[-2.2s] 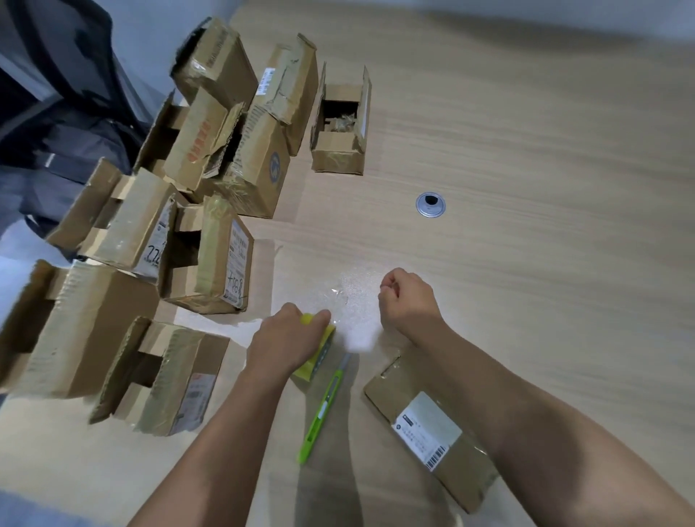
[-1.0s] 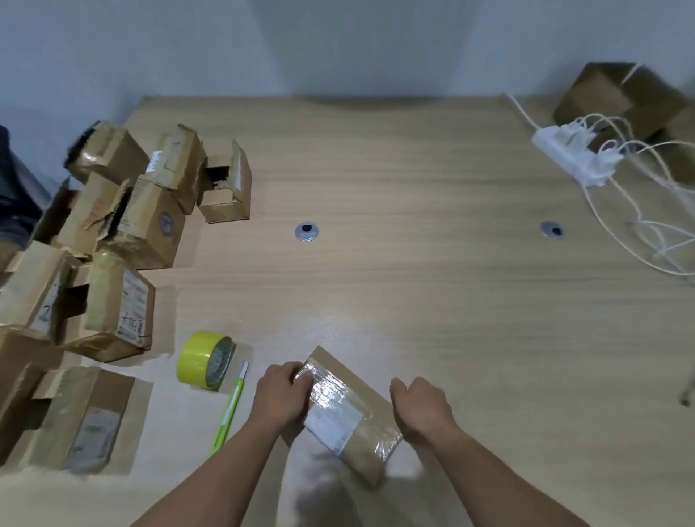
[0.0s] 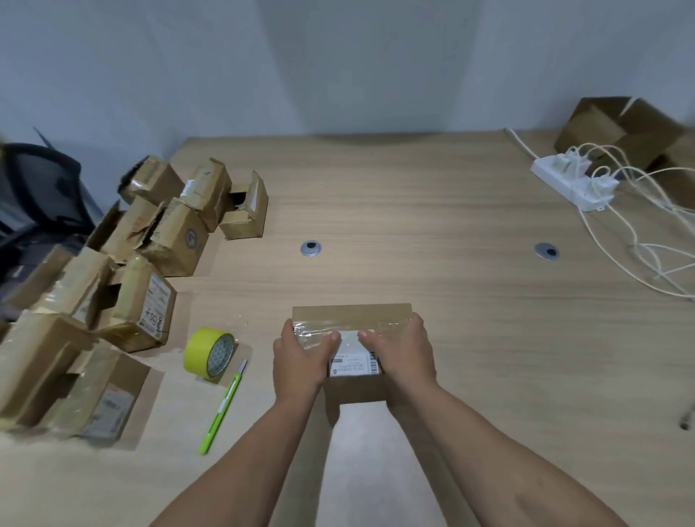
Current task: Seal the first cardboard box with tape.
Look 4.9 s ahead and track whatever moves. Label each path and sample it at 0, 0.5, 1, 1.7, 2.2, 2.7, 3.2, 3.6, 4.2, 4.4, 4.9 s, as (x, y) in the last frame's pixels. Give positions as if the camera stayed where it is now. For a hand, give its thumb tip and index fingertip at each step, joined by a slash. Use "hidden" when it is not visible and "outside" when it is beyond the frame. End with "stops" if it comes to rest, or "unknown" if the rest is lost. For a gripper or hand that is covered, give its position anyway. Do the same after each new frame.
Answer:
flat cardboard box with white label: (352, 340) (347, 339) (342, 330) (339, 323) (334, 320) (337, 330) (352, 330) (372, 331) (373, 326) (369, 320) (370, 316)
left hand: (337, 332)/(313, 326) (312, 333)/(305, 314) (319, 333)/(307, 311) (319, 320)/(304, 307) (284, 309)/(298, 308) (305, 310)/(294, 312) (305, 303)/(303, 309) (343, 308)/(318, 317) (302, 319)/(322, 317) (298, 312)/(315, 306) (311, 320)/(330, 294)
right hand: (359, 332)/(394, 319) (384, 328)/(399, 315) (365, 322)/(410, 300) (350, 318)/(416, 288) (381, 306)/(401, 289) (369, 305)/(405, 304) (393, 304)/(422, 305) (390, 305)/(440, 297) (439, 298)/(425, 298) (438, 294)/(423, 285) (398, 313)/(424, 279)

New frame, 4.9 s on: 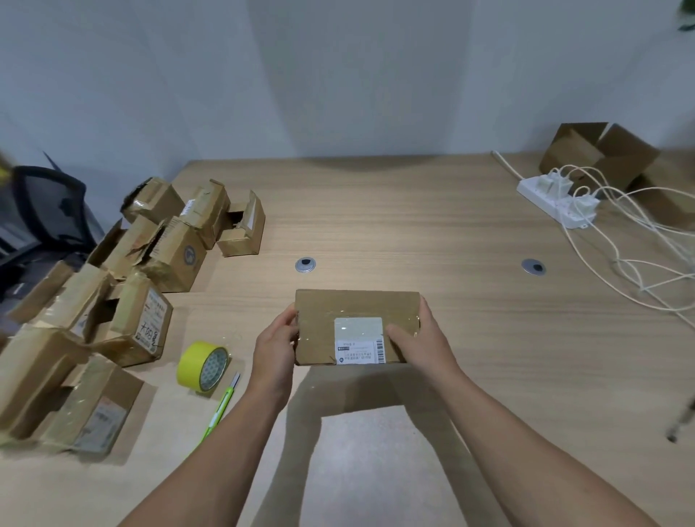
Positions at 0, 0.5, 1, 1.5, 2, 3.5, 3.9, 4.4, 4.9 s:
flat cardboard box with white label: (357, 327) (347, 322) (350, 364) (350, 363) (349, 362) (343, 352) (335, 344) (345, 340) (348, 341)
left hand: (300, 331)/(319, 306) (311, 328)/(310, 318) (326, 327)/(325, 310) (334, 327)/(322, 315) (326, 324)/(333, 331) (315, 322)/(314, 335) (331, 340)/(319, 333) (304, 323)/(274, 307) (327, 331)/(284, 305)
right hand: (385, 324)/(411, 293) (385, 314)/(400, 279) (347, 350)/(335, 323) (347, 326)/(362, 335) (361, 321)/(362, 333) (369, 316)/(361, 327) (351, 340)/(335, 335) (369, 323)/(408, 303) (359, 328)/(414, 304)

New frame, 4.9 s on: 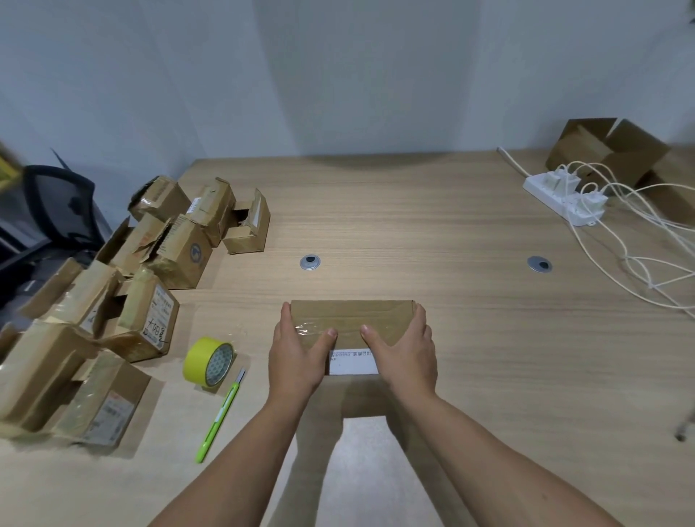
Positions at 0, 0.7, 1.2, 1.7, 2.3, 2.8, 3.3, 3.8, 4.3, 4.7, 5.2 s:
flat cardboard box with white label: (352, 337) (350, 331) (350, 337) (343, 337) (341, 354) (338, 358) (335, 354) (336, 355) (334, 355) (333, 356) (332, 367)
left hand: (331, 327)/(289, 301) (289, 327)/(284, 306) (311, 322)/(287, 302) (282, 336)/(287, 317) (286, 327)/(292, 312) (320, 328)/(309, 322) (318, 333)/(303, 316) (311, 337)/(303, 314) (313, 318)/(317, 337) (323, 324)/(313, 332) (296, 337)/(293, 319)
right hand: (363, 324)/(418, 301) (413, 314)/(412, 291) (388, 314)/(402, 325) (405, 309)/(390, 316) (346, 343)/(331, 318) (340, 329)/(344, 317) (345, 320)/(345, 320) (344, 318)/(347, 322) (348, 317)/(348, 322) (353, 337)/(336, 343) (349, 353)/(395, 330)

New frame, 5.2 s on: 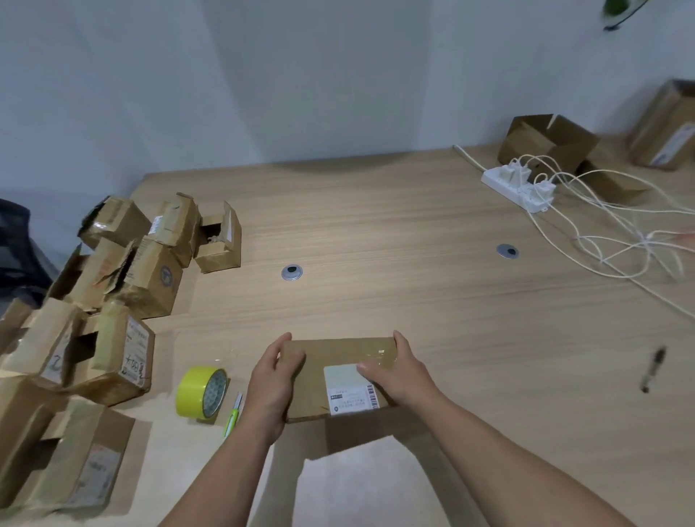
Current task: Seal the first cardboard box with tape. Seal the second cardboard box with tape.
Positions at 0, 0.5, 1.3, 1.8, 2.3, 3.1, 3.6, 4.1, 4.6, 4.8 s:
flat cardboard box with white label: (340, 377) (379, 354) (445, 266) (436, 238) (433, 230) stops
left hand: (301, 352)/(294, 334) (349, 350)/(319, 319) (424, 250)/(420, 246) (416, 227)/(409, 222) (417, 226)/(427, 219) (386, 258)/(374, 258) (310, 334)/(305, 333) (238, 332)/(229, 328) (185, 287)/(184, 287) (178, 257)/(185, 263)
right hand: (357, 360)/(395, 330) (429, 326)/(429, 299) (500, 259)/(485, 257) (484, 232)/(473, 226) (467, 227)/(462, 223) (418, 258)/(413, 261) (362, 305)/(354, 310) (286, 319)/(281, 323) (234, 282)/(237, 284) (233, 261)/(230, 268)

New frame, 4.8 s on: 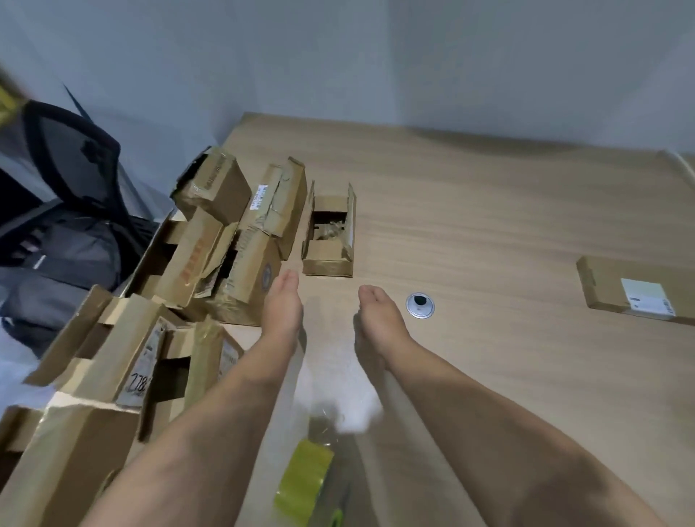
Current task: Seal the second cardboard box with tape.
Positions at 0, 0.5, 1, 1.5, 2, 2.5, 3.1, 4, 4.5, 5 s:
small narrow cardboard box with flaps: (329, 234) (330, 235) (352, 271) (414, 380) (463, 503) outside (471, 512) (476, 513) (489, 517) (489, 517)
left hand: (293, 270)/(294, 270) (300, 241)/(317, 250) (309, 275)/(333, 282) (371, 417)/(402, 423) outside outside outside (416, 490)/(411, 469) (289, 444)/(301, 454) (299, 407)/(307, 429)
right hand: (362, 290)/(353, 294) (355, 241)/(344, 241) (378, 283)/(369, 279) (473, 412)/(452, 422) outside outside (556, 506)/(550, 455) outside/(588, 497) (395, 461)/(382, 468) (344, 449)/(342, 459)

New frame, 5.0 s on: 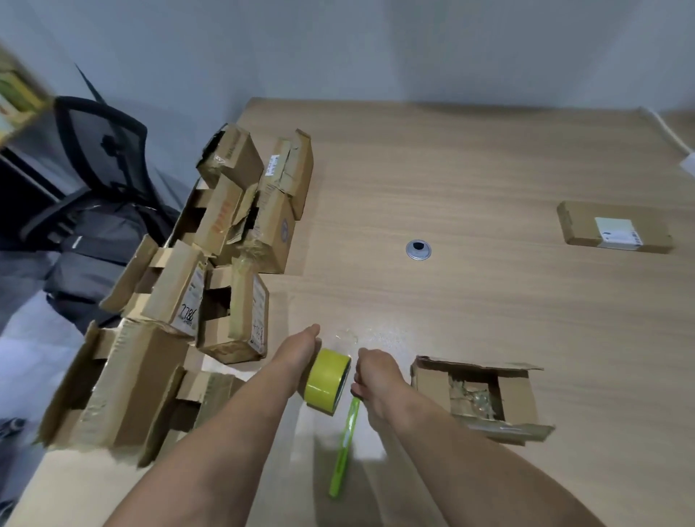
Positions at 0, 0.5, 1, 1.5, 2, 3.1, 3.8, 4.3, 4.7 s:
yellow tape roll: (327, 380) (328, 388) (327, 385) (336, 380) (347, 381) (504, 396) (503, 397) (513, 399) (504, 399)
small narrow cardboard box with flaps: (478, 399) (478, 399) (478, 399) (478, 399) (478, 399) (480, 414) (486, 421) (476, 417) (462, 417)
left hand: (319, 326)/(327, 344) (334, 360)/(333, 357) (333, 357)/(334, 360) (343, 340)/(344, 338) (353, 334)/(356, 332) (530, 377)/(543, 386) (537, 390)/(528, 377) (537, 383)/(528, 381) (546, 383)/(512, 381)
right hand: (359, 358)/(357, 362) (348, 368)/(346, 364) (339, 356)/(340, 359) (345, 348)/(344, 345) (391, 319)/(395, 306) (520, 400)/(529, 396) (542, 393)/(553, 414) (531, 405)/(527, 416) (518, 396)/(542, 414)

